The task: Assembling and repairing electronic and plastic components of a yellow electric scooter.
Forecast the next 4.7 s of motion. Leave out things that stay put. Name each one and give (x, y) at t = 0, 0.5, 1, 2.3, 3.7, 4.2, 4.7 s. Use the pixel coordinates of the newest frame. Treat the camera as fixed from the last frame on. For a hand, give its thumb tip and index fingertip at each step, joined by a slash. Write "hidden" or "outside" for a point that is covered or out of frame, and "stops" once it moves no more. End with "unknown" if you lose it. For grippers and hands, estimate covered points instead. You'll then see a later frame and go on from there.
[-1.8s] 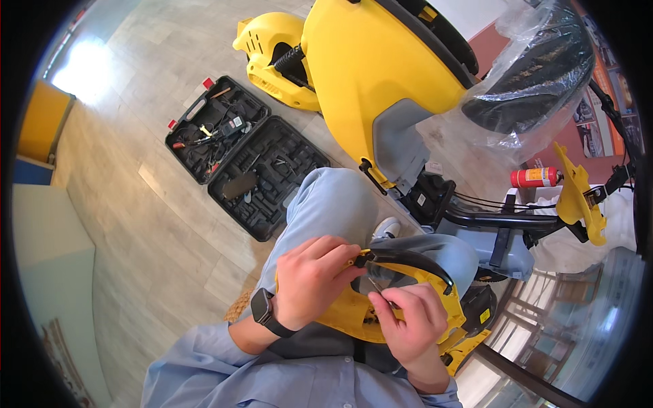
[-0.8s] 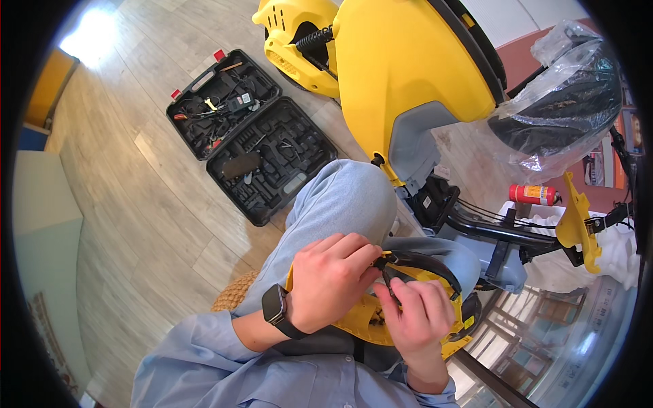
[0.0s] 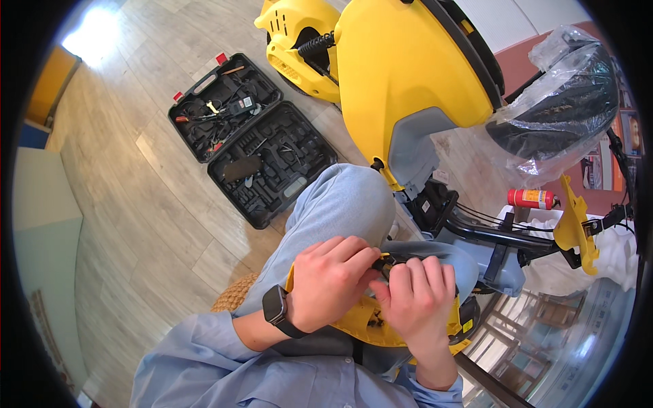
yellow plastic scooter panel with black trim: (371, 310) (370, 310) (372, 312) (372, 309) (388, 304) stops
left hand: (372, 275)/(373, 259) (371, 274)/(374, 256) (372, 274)/(384, 254) (364, 271)/(380, 254) (374, 258)/(387, 244) (357, 268)/(364, 245) (357, 265)/(359, 249)
right hand: (378, 275)/(401, 285) (377, 273)/(396, 281) (379, 270)/(398, 281) (376, 269)/(393, 290) (427, 280)/(438, 274) (432, 281)/(441, 276) (458, 305)/(460, 298)

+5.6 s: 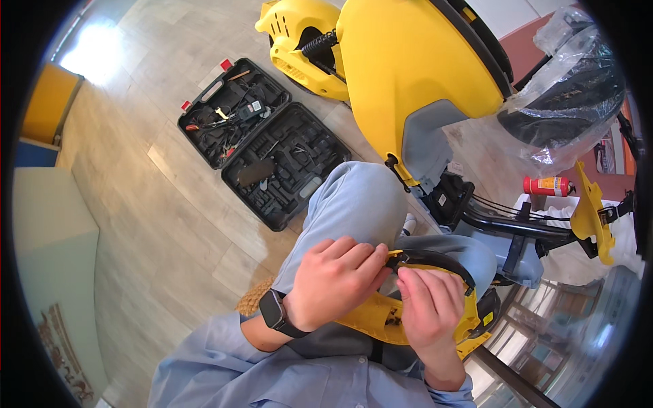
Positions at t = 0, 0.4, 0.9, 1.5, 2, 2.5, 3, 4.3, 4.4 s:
yellow plastic scooter panel with black trim: (386, 306) (384, 307) (404, 304) (408, 302) (426, 307) (419, 305) (412, 305) stops
left hand: (381, 271)/(383, 252) (382, 270)/(383, 251) (375, 269)/(378, 252) (386, 280)/(402, 247) (444, 281)/(462, 262) (443, 273)/(451, 270) (442, 275)/(448, 271) (451, 293)/(453, 274) (452, 294)/(453, 275)
right hand: (402, 279)/(407, 270) (393, 274)/(403, 267) (455, 311)/(454, 309) (384, 316)/(390, 310) (415, 318)/(420, 311) (460, 302)/(468, 296) (458, 300)/(468, 296) (487, 314)/(485, 307) (482, 316)/(486, 310)

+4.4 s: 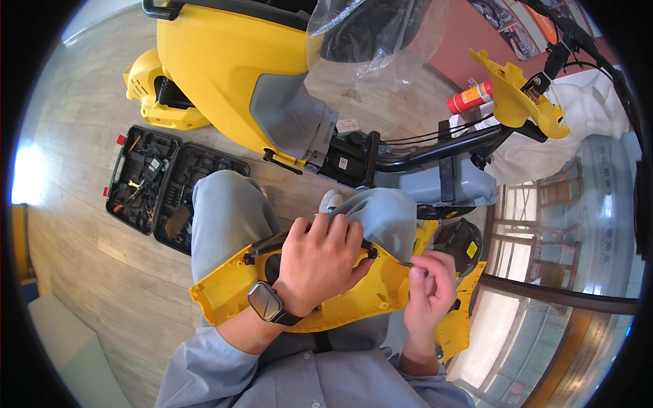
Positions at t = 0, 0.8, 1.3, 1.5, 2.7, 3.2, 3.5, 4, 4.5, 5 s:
small screwdriver: (415, 267) (397, 269) (399, 274) (398, 274) (386, 261) stops
left hand: (364, 258)/(347, 240) (369, 260)/(349, 239) (370, 258)/(348, 240) (369, 259)/(349, 239) (345, 246)/(341, 239) (342, 243)/(341, 239) stops
right hand: (413, 269)/(414, 261) (387, 266)/(394, 260) (391, 267)/(390, 261) (390, 268)/(390, 261) (386, 258)/(396, 261) (389, 257)/(398, 260) (386, 262)/(393, 260) (380, 261)/(397, 271) (387, 262)/(395, 265) (385, 257)/(397, 265)

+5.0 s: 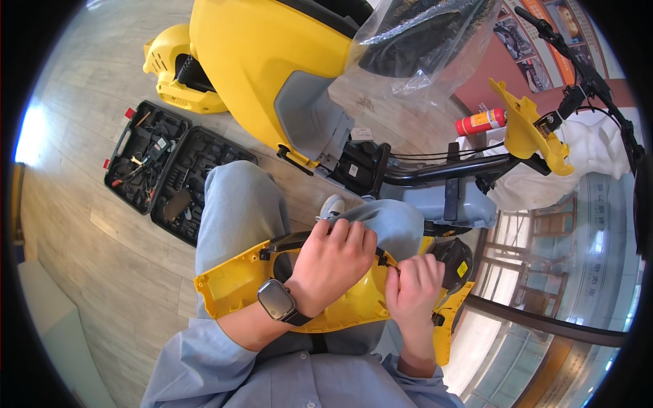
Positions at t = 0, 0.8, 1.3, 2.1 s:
small screwdriver: (392, 267) (408, 285) (409, 285) hidden
right hand: (392, 266)/(403, 275) (407, 276)/(412, 291) (399, 271)/(404, 281) (383, 274)/(393, 286)

